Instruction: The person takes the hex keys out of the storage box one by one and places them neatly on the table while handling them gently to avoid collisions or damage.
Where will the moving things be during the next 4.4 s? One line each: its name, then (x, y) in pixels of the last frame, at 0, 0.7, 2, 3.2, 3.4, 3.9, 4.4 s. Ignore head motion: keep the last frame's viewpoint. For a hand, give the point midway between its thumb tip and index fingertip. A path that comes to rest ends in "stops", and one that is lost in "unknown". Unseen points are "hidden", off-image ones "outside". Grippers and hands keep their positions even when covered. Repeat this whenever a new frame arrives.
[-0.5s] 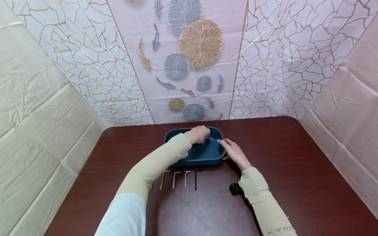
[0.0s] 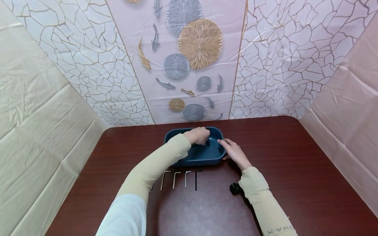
black hex key: (207, 142) (207, 139) (163, 133) (137, 162) (137, 164) (143, 165) (144, 167)
left hand: (209, 143) (209, 140) (172, 129) (145, 154) (145, 158) (148, 164) (149, 166)

